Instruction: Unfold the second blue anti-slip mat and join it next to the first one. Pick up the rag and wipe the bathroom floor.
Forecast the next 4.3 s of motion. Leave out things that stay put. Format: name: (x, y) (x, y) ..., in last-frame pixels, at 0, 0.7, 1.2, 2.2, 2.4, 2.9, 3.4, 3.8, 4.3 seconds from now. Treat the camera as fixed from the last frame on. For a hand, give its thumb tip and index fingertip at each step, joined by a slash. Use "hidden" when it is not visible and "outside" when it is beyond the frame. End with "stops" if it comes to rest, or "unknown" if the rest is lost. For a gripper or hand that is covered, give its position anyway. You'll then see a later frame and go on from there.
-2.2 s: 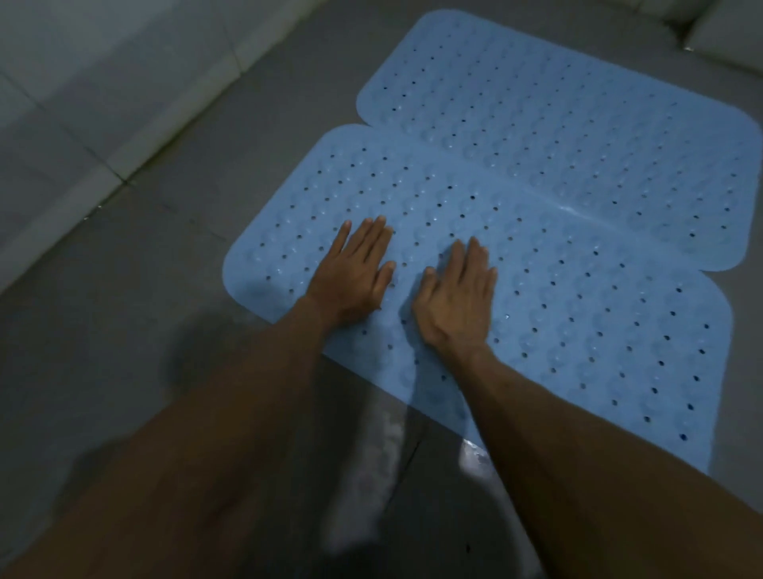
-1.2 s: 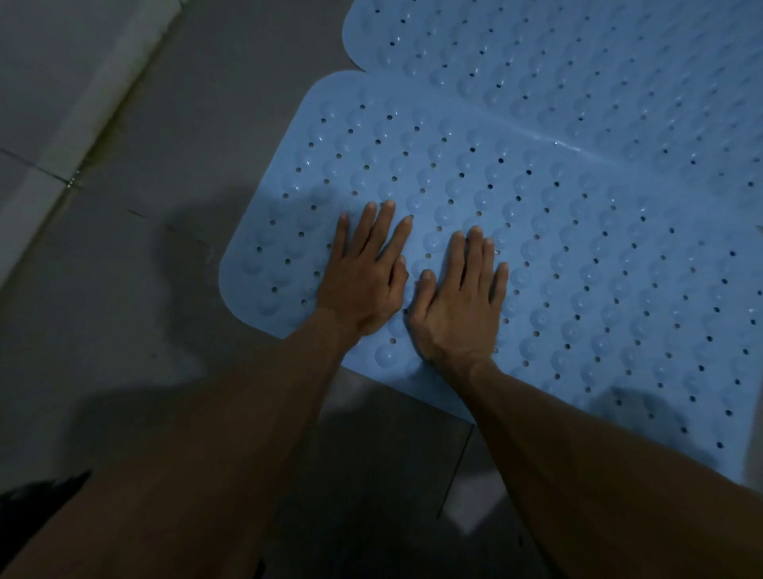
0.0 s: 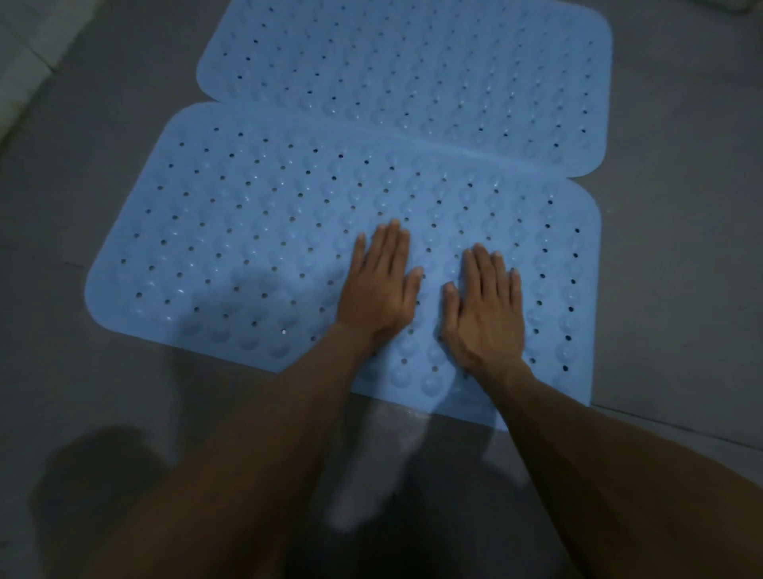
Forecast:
left hand: (413, 271)/(399, 237) (425, 275)/(424, 237) (425, 276)/(426, 238) (462, 137)/(431, 69) unknown
right hand: (450, 285)/(473, 251) (454, 283)/(480, 251) (450, 284)/(478, 251) (596, 143)/(584, 111) unknown

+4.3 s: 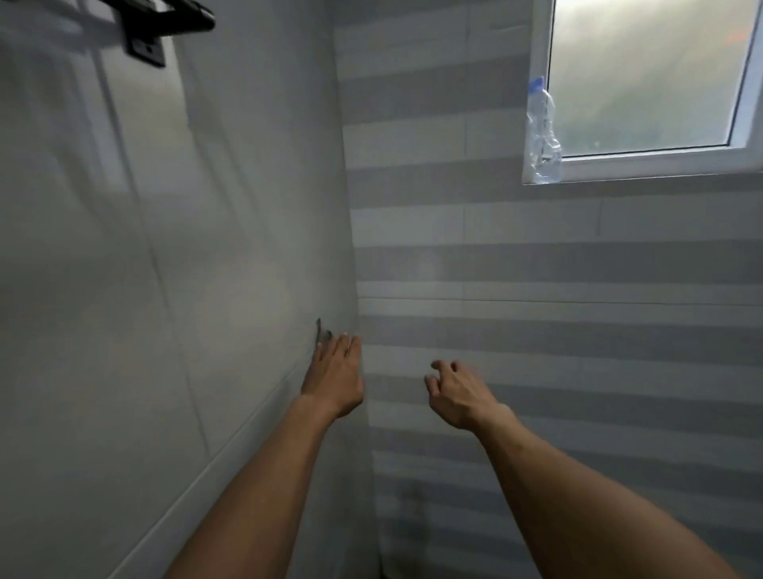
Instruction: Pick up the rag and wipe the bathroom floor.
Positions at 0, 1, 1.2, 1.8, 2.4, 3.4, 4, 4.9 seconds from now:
grey-brown rag: (325, 338) (339, 358) (349, 355) (408, 286) (527, 326) (583, 576) outside outside
left hand: (360, 374)/(355, 333) (318, 335)/(317, 338) (318, 331)/(318, 338) (377, 264)/(370, 263) (517, 328)/(516, 327) (547, 561)/(548, 565) outside outside
right hand: (431, 374)/(437, 364) (335, 333)/(336, 333) (334, 335)/(332, 333) (393, 263)/(399, 277) (560, 334)/(573, 343) outside outside outside

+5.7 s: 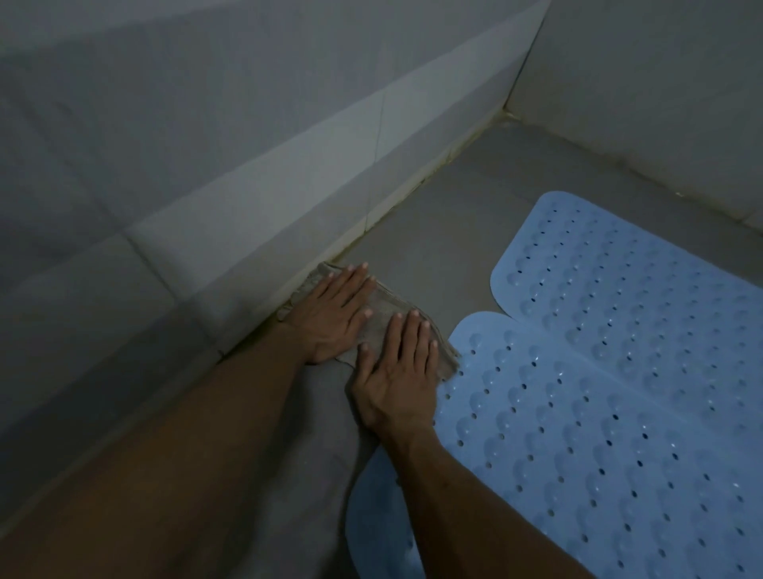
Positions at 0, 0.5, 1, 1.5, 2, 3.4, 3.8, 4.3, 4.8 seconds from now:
grey-brown rag: (374, 325) (429, 256) (439, 249) (437, 243) (441, 232) (554, 164) (619, 188) (689, 226) (743, 258)
left hand: (367, 307)/(370, 271) (418, 247)/(418, 219) (429, 239)/(423, 217) (427, 238)/(424, 212) (431, 226)/(427, 203) (550, 157)/(537, 141) (615, 180)/(602, 161) (683, 218)/(669, 197) (743, 248)/(725, 223)
right hand: (369, 342)/(403, 313) (430, 269)/(452, 246) (434, 262)/(455, 241) (435, 250)/(458, 234) (439, 239)/(463, 222) (563, 167)/(567, 155) (629, 193)/(632, 180) (702, 232)/(704, 218) (755, 269)/(758, 252)

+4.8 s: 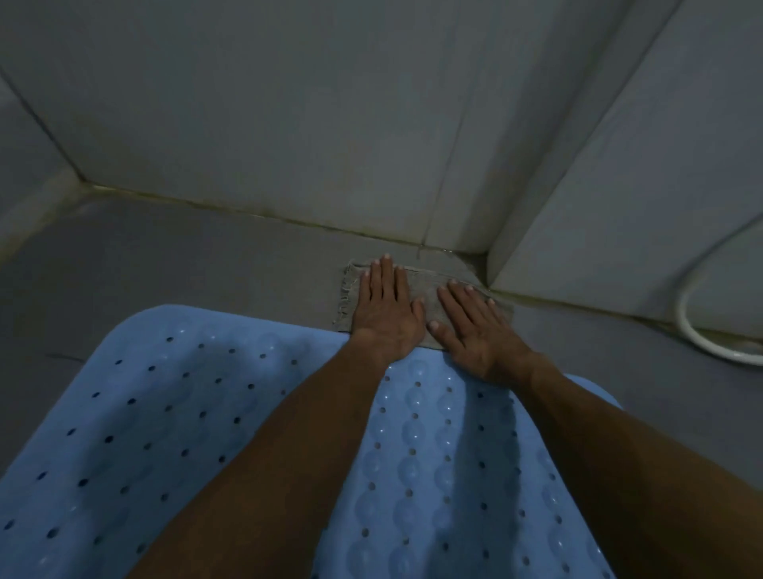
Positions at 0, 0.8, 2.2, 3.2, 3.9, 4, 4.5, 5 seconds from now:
grey-brown rag: (424, 306) (526, 339) (720, 422) outside outside outside outside outside
left hand: (417, 295)/(396, 262) (528, 336)/(502, 294) (730, 431)/(692, 381) outside outside outside outside outside
right hand: (435, 322)/(442, 287) (542, 348)/(549, 320) (749, 440)/(744, 403) outside outside outside outside outside

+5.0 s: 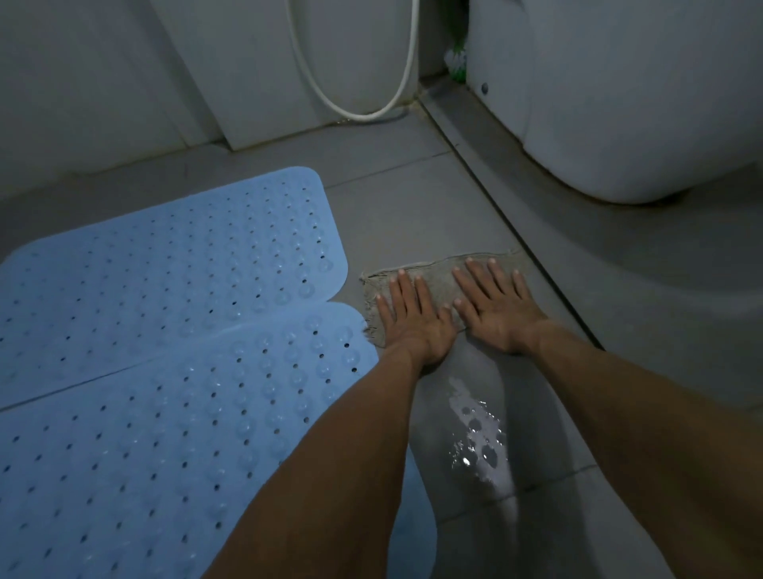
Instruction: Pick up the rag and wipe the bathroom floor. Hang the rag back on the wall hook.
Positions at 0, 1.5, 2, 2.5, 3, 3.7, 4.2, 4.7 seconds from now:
grey-brown rag: (441, 294) (535, 567) outside outside outside outside hidden hidden
left hand: (445, 302)/(416, 275) outside/(527, 505) outside outside outside outside unknown
right hand: (458, 298)/(456, 266) outside/(592, 567) outside outside outside outside unknown

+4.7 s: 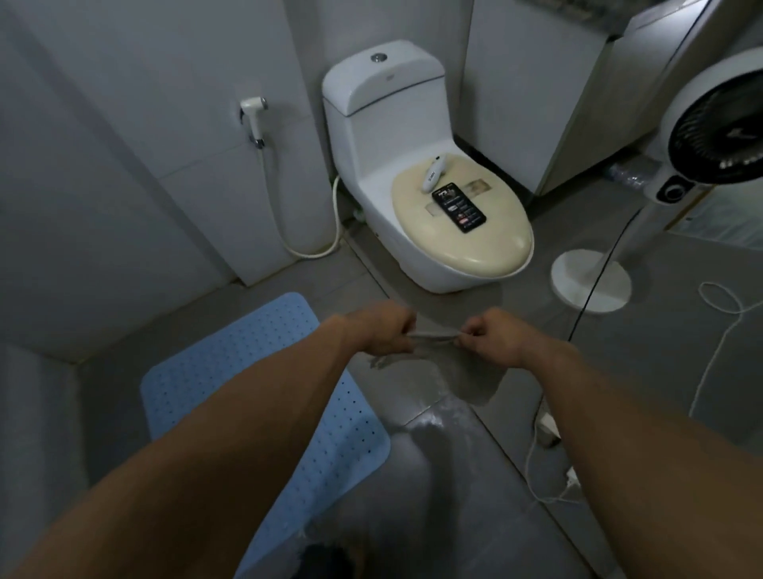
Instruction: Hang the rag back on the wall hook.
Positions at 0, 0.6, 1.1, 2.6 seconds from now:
grey-brown rag: (444, 359) (415, 204) (251, 130) hidden
left hand: (413, 342)/(404, 334) (369, 186)/(354, 187) (175, 114)/(174, 124) unknown
right hand: (459, 338)/(462, 349) (415, 168)/(417, 180) (231, 81)/(265, 85) unknown

